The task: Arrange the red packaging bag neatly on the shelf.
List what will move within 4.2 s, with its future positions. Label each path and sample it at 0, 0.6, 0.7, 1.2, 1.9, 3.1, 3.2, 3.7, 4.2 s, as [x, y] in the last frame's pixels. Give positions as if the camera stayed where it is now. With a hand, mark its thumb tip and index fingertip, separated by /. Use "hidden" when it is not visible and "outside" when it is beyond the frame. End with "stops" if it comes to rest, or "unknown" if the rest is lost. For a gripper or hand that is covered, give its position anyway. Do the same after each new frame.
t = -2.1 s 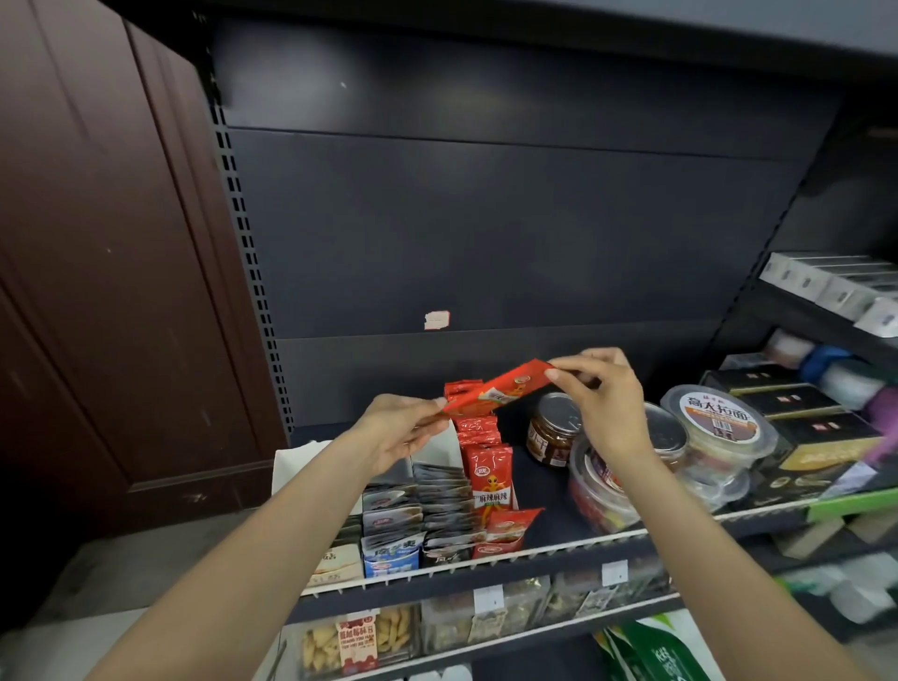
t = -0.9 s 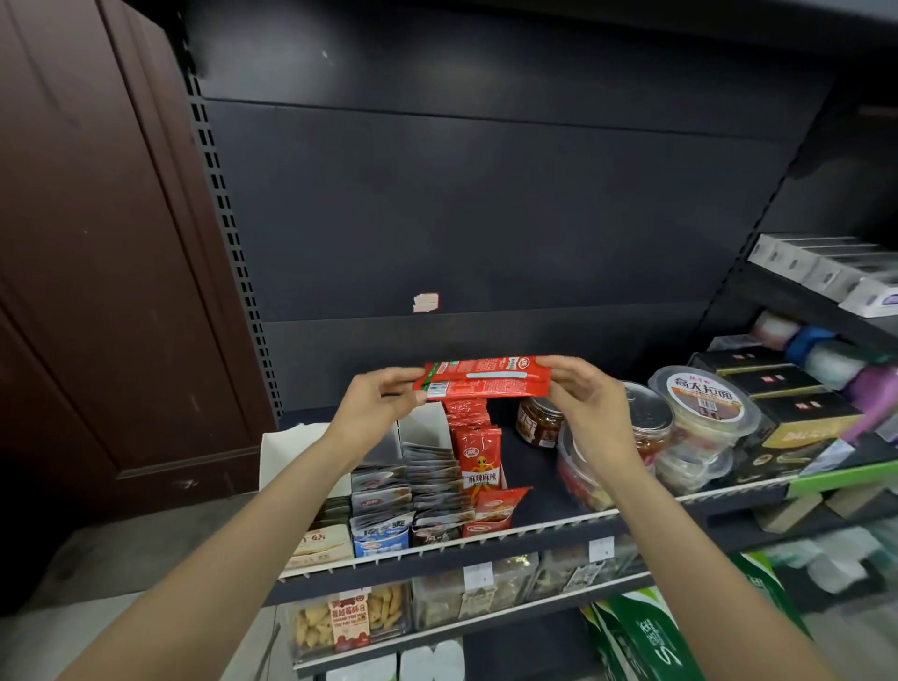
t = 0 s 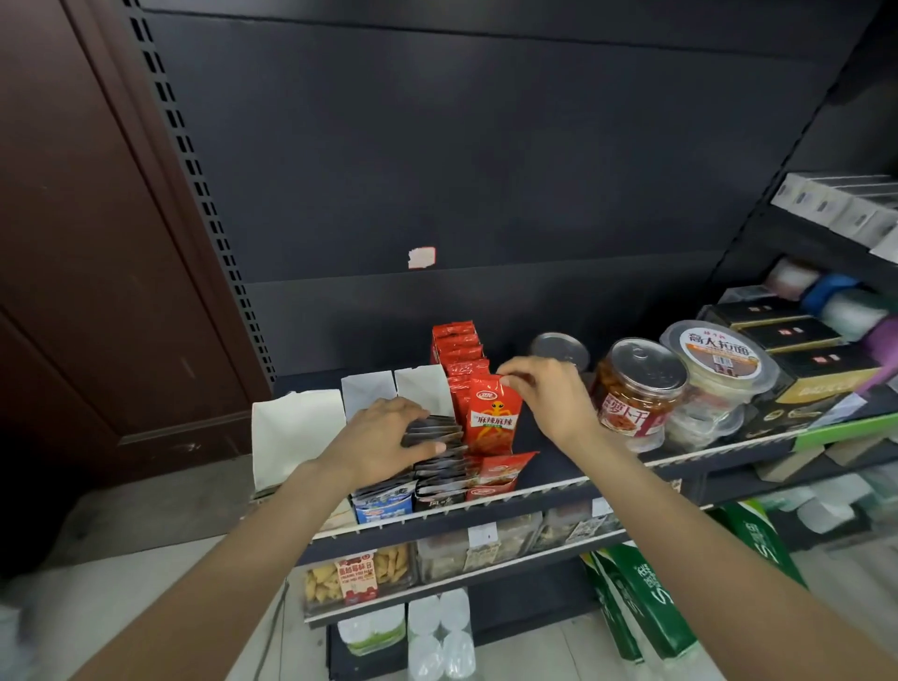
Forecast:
red snack packet: [491, 416] [481, 426] [482, 425] [478, 435] stops
red snack packet: [500, 472] [500, 472] [500, 472] [494, 467] [506, 390] [430, 355] [432, 354] [480, 371] [518, 428]
left hand: [447, 440]/[432, 408] [444, 438]/[434, 411] [444, 438]/[434, 411] [443, 437]/[433, 410] [436, 383]/[437, 383] [355, 374]/[335, 297] [358, 373]/[338, 296] [408, 374]/[421, 389] [454, 494]/[421, 403]
right hand: [501, 379]/[493, 371] [485, 397]/[477, 392] [488, 407]/[480, 402] [496, 451]/[490, 425] [534, 337]/[527, 334] [501, 396]/[519, 326] [501, 393]/[521, 326] [550, 349]/[548, 344] [537, 389]/[530, 378]

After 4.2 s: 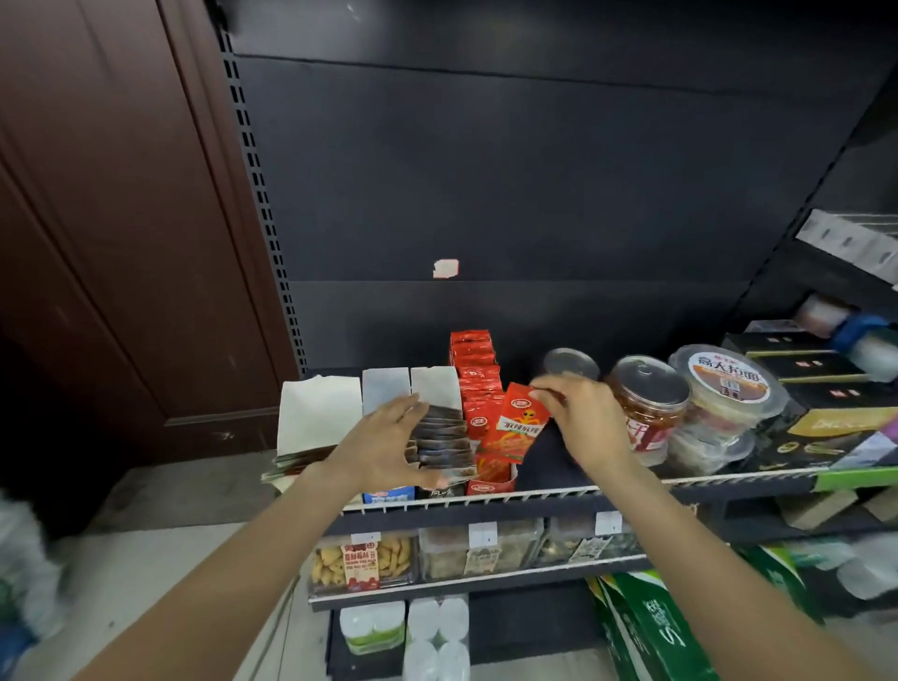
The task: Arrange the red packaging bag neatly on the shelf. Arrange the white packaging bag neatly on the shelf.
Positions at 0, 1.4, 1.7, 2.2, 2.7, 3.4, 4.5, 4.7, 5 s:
red snack packet: [515, 424] [499, 462] stops
white seaweed snack packet: hidden hidden [442, 411] [445, 409] [458, 378] [480, 347] [479, 354] [468, 356] [455, 373]
left hand: [450, 477]/[430, 395] [402, 466]/[395, 406] [396, 461]/[394, 415] [395, 460]/[393, 418] [397, 409]/[393, 391] [415, 360]/[416, 331] [410, 377]/[415, 366] [402, 398]/[398, 371] [378, 388]/[371, 352]
right hand: [534, 388]/[529, 379] [460, 386]/[451, 376] [445, 401]/[435, 396] [443, 402]/[441, 404] [467, 355]/[461, 351] [540, 351]/[524, 341] [530, 339]/[524, 341] [509, 327]/[507, 328] [482, 331]/[480, 328]

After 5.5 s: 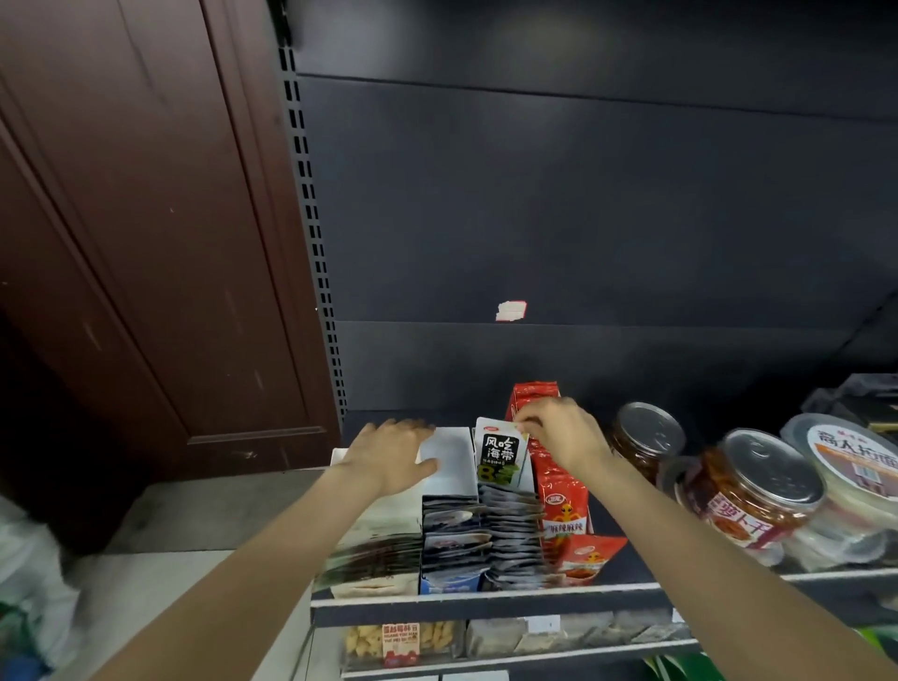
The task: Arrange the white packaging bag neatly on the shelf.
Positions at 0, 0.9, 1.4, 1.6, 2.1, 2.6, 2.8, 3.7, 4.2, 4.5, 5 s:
white seaweed snack packet: hidden hidden hidden [502, 483] [513, 475] [516, 442] [524, 422] [544, 415] [540, 422] [532, 419] [504, 449]
left hand: [440, 454]/[436, 415] [439, 451]/[432, 419] [436, 463]/[428, 419] [426, 484]/[420, 424] [424, 480]/[414, 424] [460, 422]/[456, 419] [468, 413]/[461, 444] [482, 442]/[476, 387] [459, 428]/[456, 408] [444, 441]/[435, 406] [437, 448]/[433, 418]
right hand: [523, 421]/[514, 426] [512, 415]/[503, 397] [499, 482]/[495, 477] [513, 470]/[503, 479] [513, 457]/[509, 460] [555, 401]/[544, 402] [588, 397]/[580, 398] [659, 442]/[647, 400] [597, 387]/[590, 385] [570, 387]/[562, 388] [521, 407]/[514, 410]

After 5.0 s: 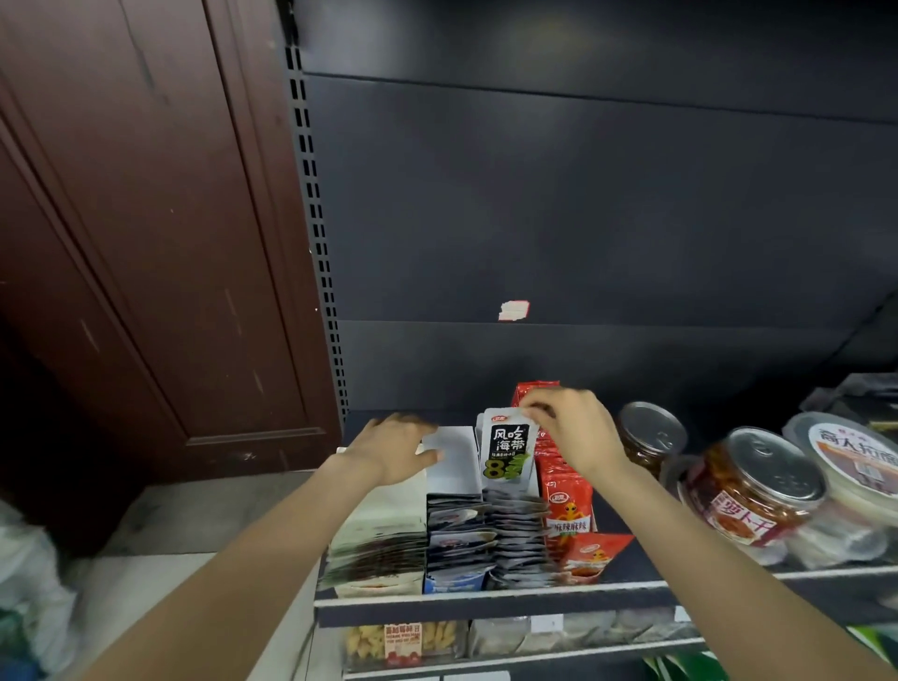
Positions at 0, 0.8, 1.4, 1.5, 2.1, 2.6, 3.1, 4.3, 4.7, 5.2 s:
white seaweed snack packet: hidden hidden [511, 487] [512, 485] [541, 449] [581, 426] [586, 445] [513, 445] [503, 453] [502, 458]
left hand: [442, 448]/[437, 419] [442, 442]/[442, 414] [474, 514]/[467, 493] [471, 515]/[464, 496] [478, 416]/[467, 430] [509, 448]/[502, 405] [518, 473]/[506, 390] [448, 442]/[449, 411] [444, 447]/[441, 419] [454, 444]/[456, 419]
right hand: [526, 407]/[519, 410] [522, 431]/[514, 414] [532, 482]/[518, 484] [537, 483]/[524, 488] [613, 429]/[596, 425] [692, 445]/[663, 427] [672, 481]/[677, 416] [532, 411]/[524, 410] [526, 419]/[512, 425] [516, 442]/[509, 427]

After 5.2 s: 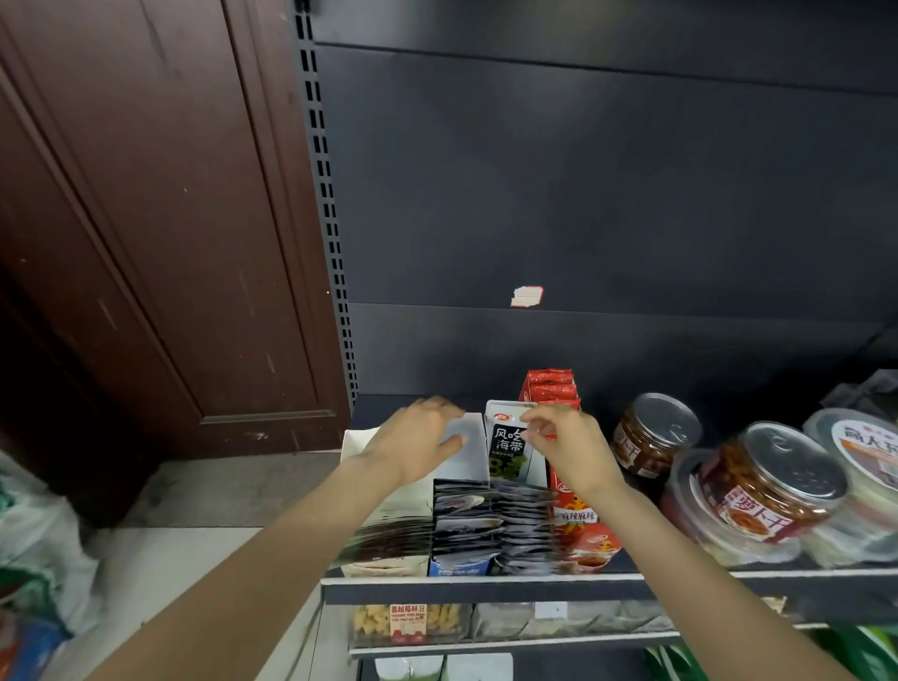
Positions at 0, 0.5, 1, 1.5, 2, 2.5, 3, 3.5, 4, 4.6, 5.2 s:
white seaweed snack packet: hidden [519, 489] [551, 473] [577, 431] [585, 443] [568, 438] [552, 430] [514, 444] [509, 442] [516, 456] [516, 456]
white seaweed snack packet: hidden hidden hidden hidden hidden hidden hidden hidden hidden [518, 490] [549, 471]
left hand: [462, 431]/[465, 405] [472, 496]/[466, 482] [478, 457]/[478, 433] [489, 419]/[491, 415] [504, 437]/[498, 370] [490, 435]/[485, 377] [456, 431]/[459, 400] [444, 429]/[450, 397] [453, 424]/[459, 394] [465, 493]/[468, 482] [475, 454]/[480, 446]
right hand: [525, 430]/[518, 415] [540, 473]/[519, 464] [578, 433]/[566, 427] [647, 414]/[638, 404] [643, 456]/[647, 399] [651, 447]/[625, 409] [589, 400]/[582, 389] [540, 414]/[526, 425] [530, 419]/[516, 397] [541, 478]/[517, 476] [573, 444]/[562, 429]

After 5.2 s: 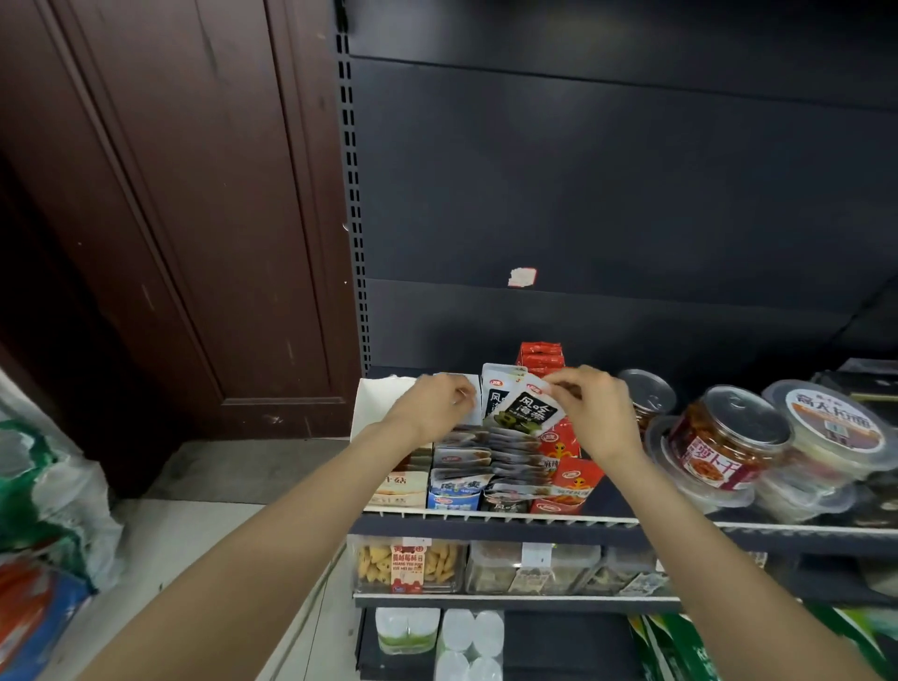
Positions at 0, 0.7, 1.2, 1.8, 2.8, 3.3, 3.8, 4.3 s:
white seaweed snack packet: [529, 407] [540, 345] [536, 354] [522, 354] [507, 381] [497, 393] stops
white seaweed snack packet: hidden hidden hidden hidden hidden hidden [501, 432] [524, 417]
left hand: [469, 394]/[474, 391] [491, 359]/[487, 325] [485, 370]/[477, 312] [476, 367]/[471, 334] [451, 386]/[450, 366] [451, 386]/[450, 365] [463, 420]/[466, 411] [458, 412]/[460, 411]
right hand: [550, 384]/[542, 374] [610, 354]/[593, 338] [587, 379]/[593, 326] [582, 355]/[571, 342] [525, 351]/[519, 351] [520, 371]/[508, 371] [509, 427]/[501, 421] [544, 394]/[533, 384]

